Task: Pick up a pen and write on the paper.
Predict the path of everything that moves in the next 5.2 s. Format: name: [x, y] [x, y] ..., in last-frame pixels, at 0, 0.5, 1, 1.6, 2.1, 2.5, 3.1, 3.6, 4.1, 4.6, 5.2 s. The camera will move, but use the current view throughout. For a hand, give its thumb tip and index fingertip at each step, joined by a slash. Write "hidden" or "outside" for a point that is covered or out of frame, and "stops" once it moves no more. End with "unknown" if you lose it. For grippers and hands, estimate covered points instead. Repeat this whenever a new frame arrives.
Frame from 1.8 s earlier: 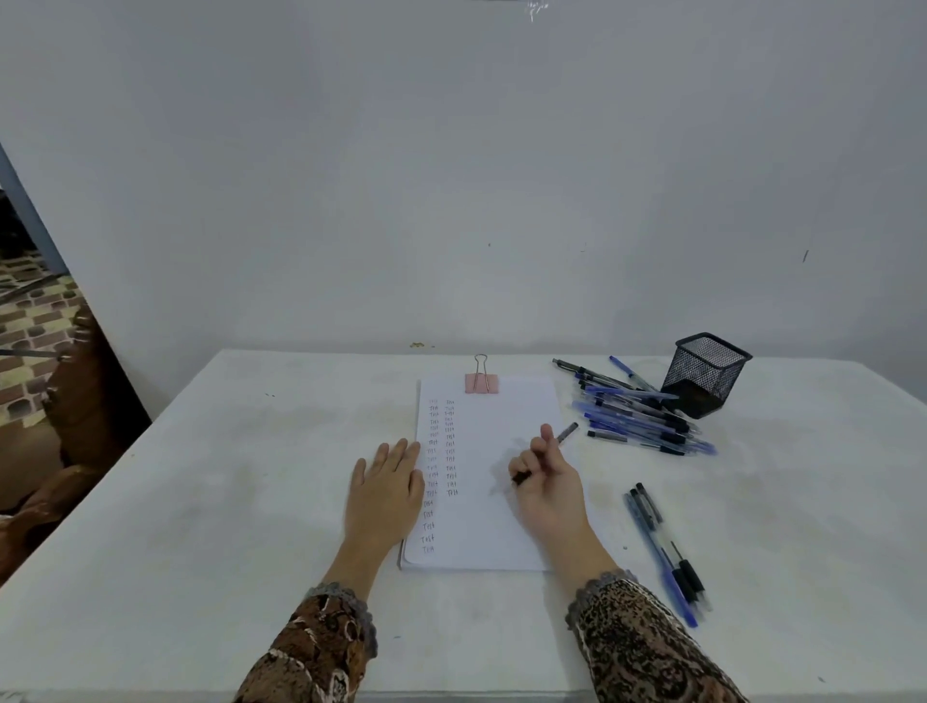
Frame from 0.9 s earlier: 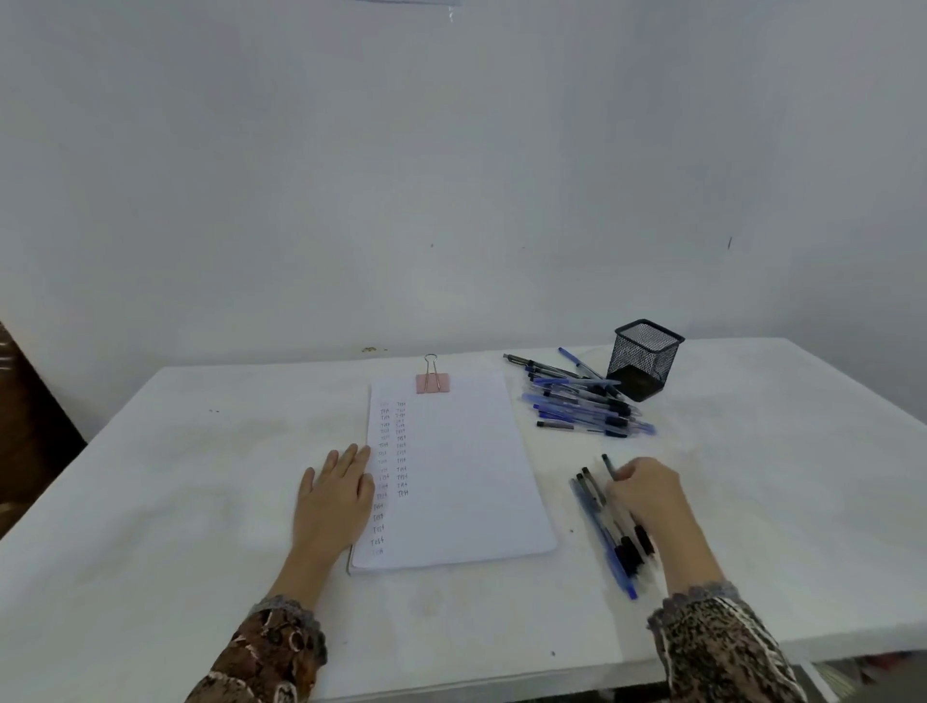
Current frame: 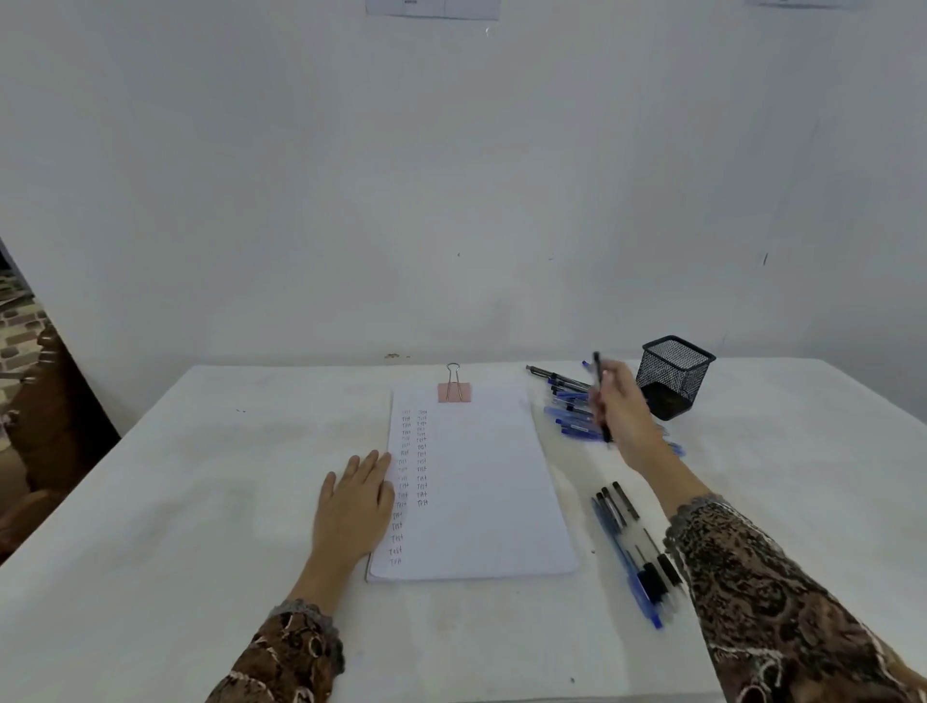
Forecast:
black pen with clear barrel: [601, 399] [488, 473] [460, 455] [447, 466] [450, 464] [449, 465] [466, 469] [500, 477] [568, 453] [649, 551] [639, 552]
right hand: [598, 371]/[586, 379] [547, 439]/[514, 441] [436, 443]/[437, 454] [423, 490]/[444, 487] [429, 487]/[448, 486] [429, 488]/[449, 487] [441, 478]/[464, 481] [521, 453]/[503, 449] [568, 438]/[561, 429] [645, 524]/[644, 522] [598, 442]/[600, 427]

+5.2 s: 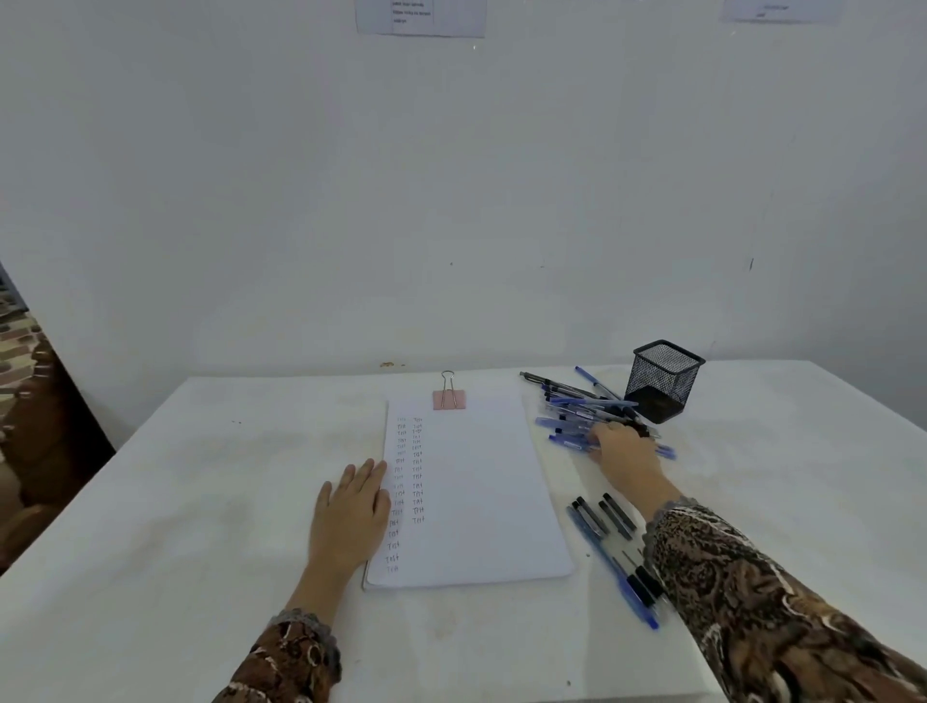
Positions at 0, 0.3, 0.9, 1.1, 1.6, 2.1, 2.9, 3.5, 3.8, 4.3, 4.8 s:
blue ballpoint pen: [597, 445] [555, 401] [465, 478] [458, 467] [459, 469] [445, 484] [446, 484] [445, 484] [489, 485] [502, 489] [607, 456]
right hand: [592, 446]/[594, 432] [552, 369]/[546, 404] [518, 439]/[467, 444] [480, 443]/[428, 444] [427, 469]/[442, 469] [423, 507]/[444, 501] [427, 503]/[445, 504] [430, 505]/[449, 504] [529, 452]/[493, 478] [527, 461]/[509, 464] [601, 460]/[590, 469]

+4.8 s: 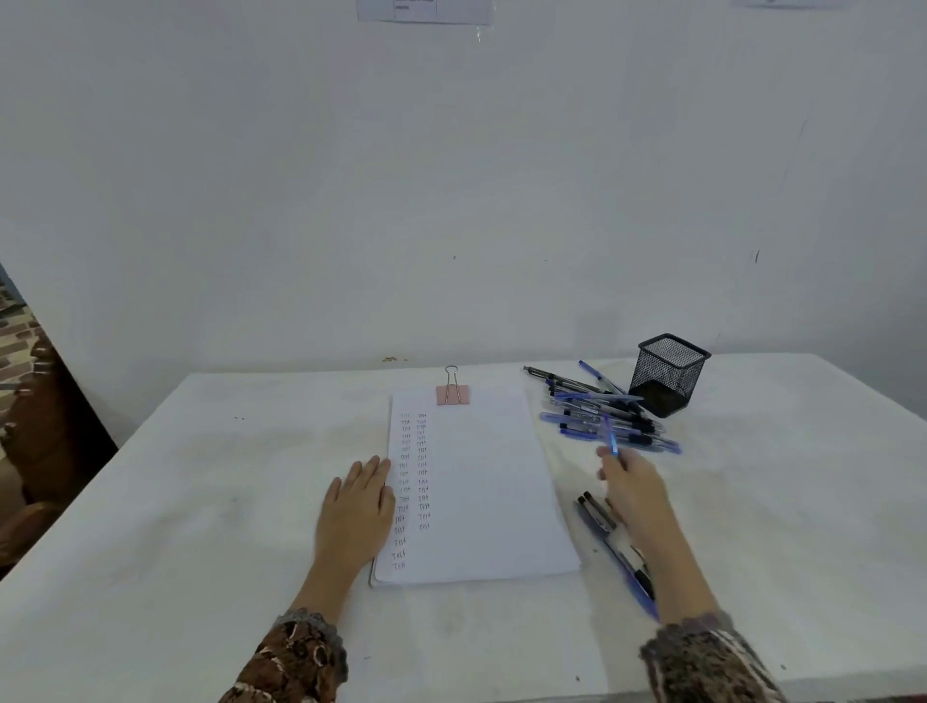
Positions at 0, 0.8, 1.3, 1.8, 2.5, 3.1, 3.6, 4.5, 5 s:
blue ballpoint pen: [616, 452] [660, 525] stops
translucent blue capped pen: [620, 433] [620, 433] [599, 425] [588, 426] [462, 457] [457, 455] [430, 477] [445, 444] [467, 476]
left hand: [384, 482]/[382, 449] [384, 479]/[382, 451] [384, 487]/[382, 453] [386, 486]/[385, 457] [431, 472]/[443, 479] [440, 472]/[432, 505] [418, 496]/[422, 476] [392, 464]/[412, 459] [385, 495]/[379, 461]
right hand: [608, 455]/[596, 465] [620, 429]/[617, 413] [626, 431]/[620, 424] [620, 411]/[617, 410] [443, 470]/[435, 474] [443, 467]/[438, 479] [466, 472]/[459, 473] [460, 443]/[461, 446] [429, 488]/[442, 475]

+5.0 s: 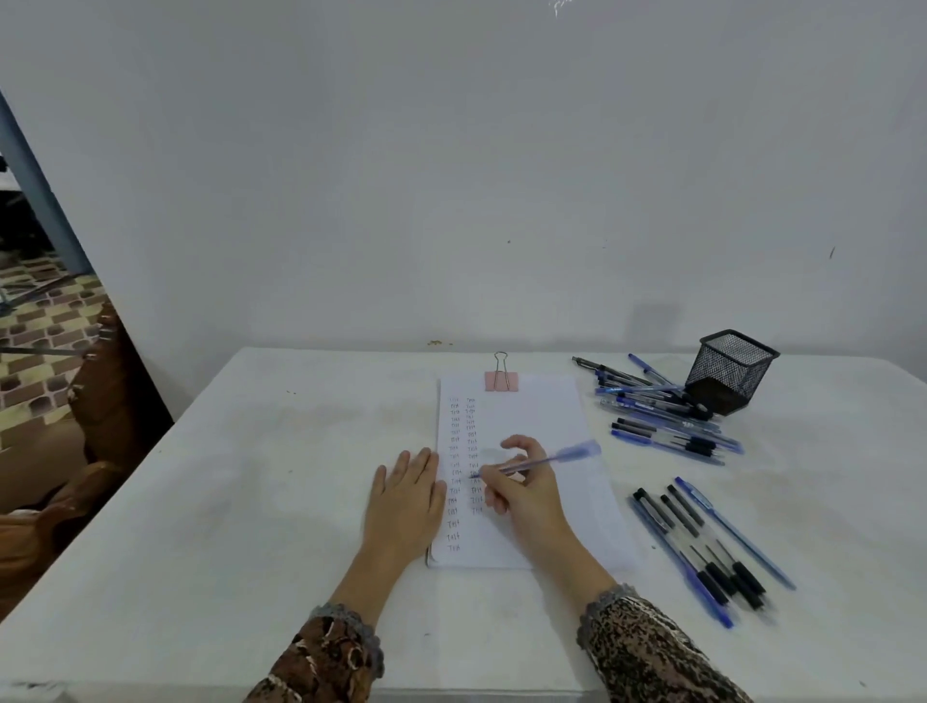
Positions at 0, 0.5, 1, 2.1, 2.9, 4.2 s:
translucent blue capped pen: [537, 462] [516, 470] [515, 470] [550, 470] [521, 468] [521, 458]
left hand: [438, 476]/[431, 443] [437, 476]/[430, 442] [437, 476]/[430, 442] [438, 475]/[430, 442] [491, 466]/[491, 463] [473, 473]/[482, 470]
right hand: [485, 473]/[499, 461] [483, 503]/[505, 498] [484, 502]/[505, 499] [497, 480]/[530, 492] [497, 459]/[509, 480] [512, 449]/[502, 462]

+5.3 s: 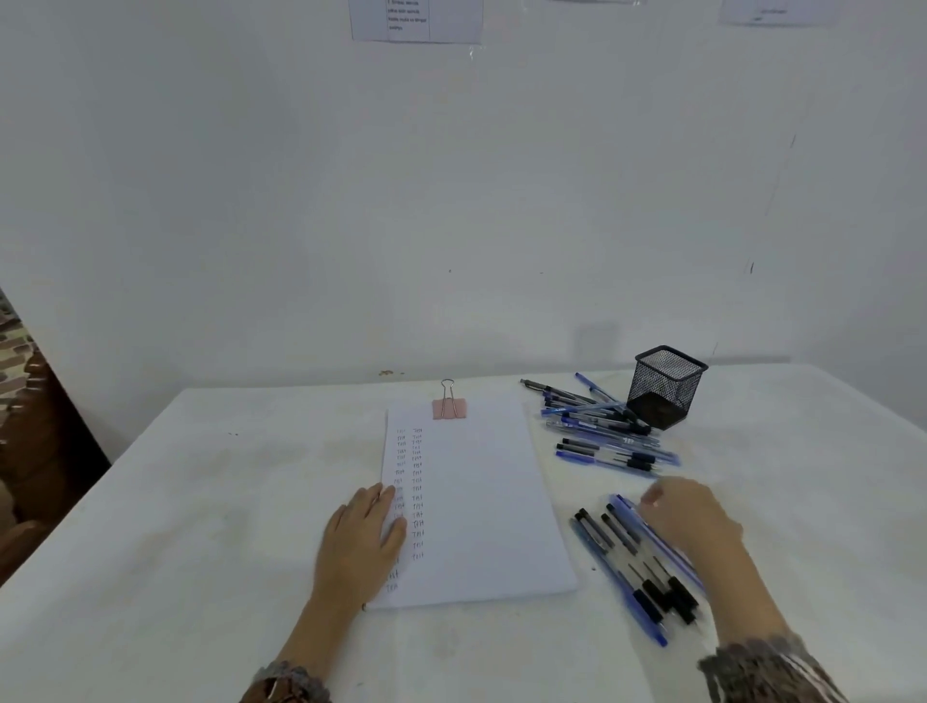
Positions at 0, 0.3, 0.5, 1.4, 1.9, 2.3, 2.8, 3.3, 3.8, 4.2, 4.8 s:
blue ballpoint pen: [607, 464] [607, 464] [599, 467] [484, 500] [466, 502] [457, 515] [439, 521] [438, 517] [438, 516] [469, 512] [485, 484]
right hand: [649, 502]/[641, 503] [585, 455]/[584, 452] [576, 459]/[580, 454] [516, 441]/[482, 445] [429, 494]/[437, 494] [431, 543]/[450, 537] [420, 545]/[439, 545] [422, 544]/[439, 545] [426, 540]/[441, 540] [430, 513]/[461, 530] [519, 462]/[506, 451]

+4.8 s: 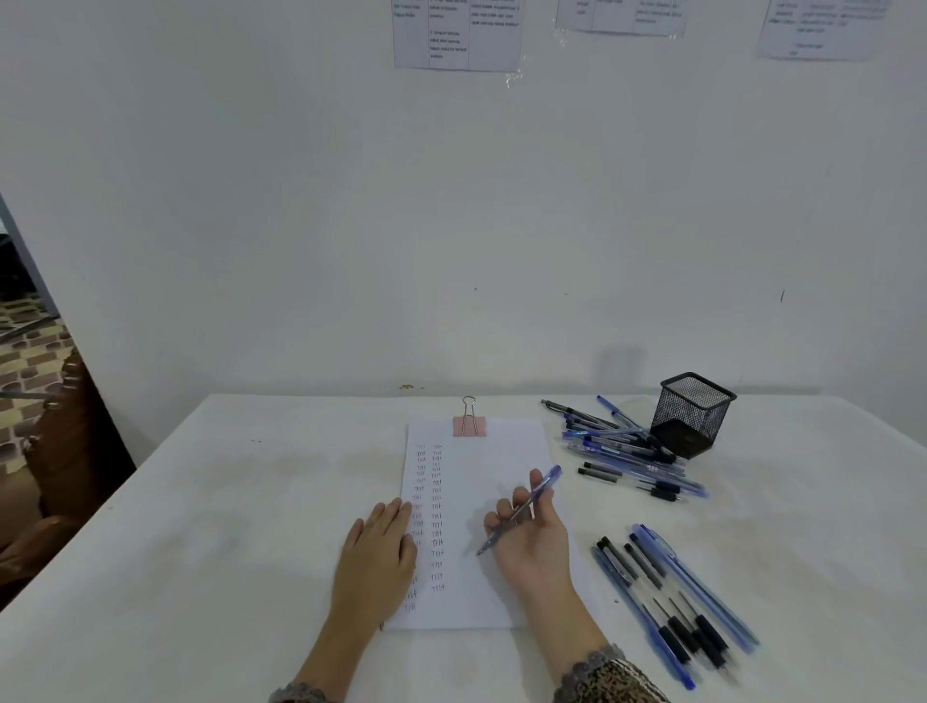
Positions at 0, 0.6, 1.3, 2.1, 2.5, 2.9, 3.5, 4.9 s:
blue ballpoint pen: [520, 510] [653, 499] [689, 580] stops
black pen with clear barrel: [629, 483] [629, 483] [626, 480] [541, 503] [499, 519] [487, 542] [479, 557] [498, 551]
right hand: [541, 485]/[529, 473] [646, 503]/[640, 489] [622, 469]/[613, 466] [590, 470]/[568, 505] [533, 491]/[481, 483] [447, 553]/[472, 549] [448, 573]/[473, 577] [460, 560]/[493, 566]

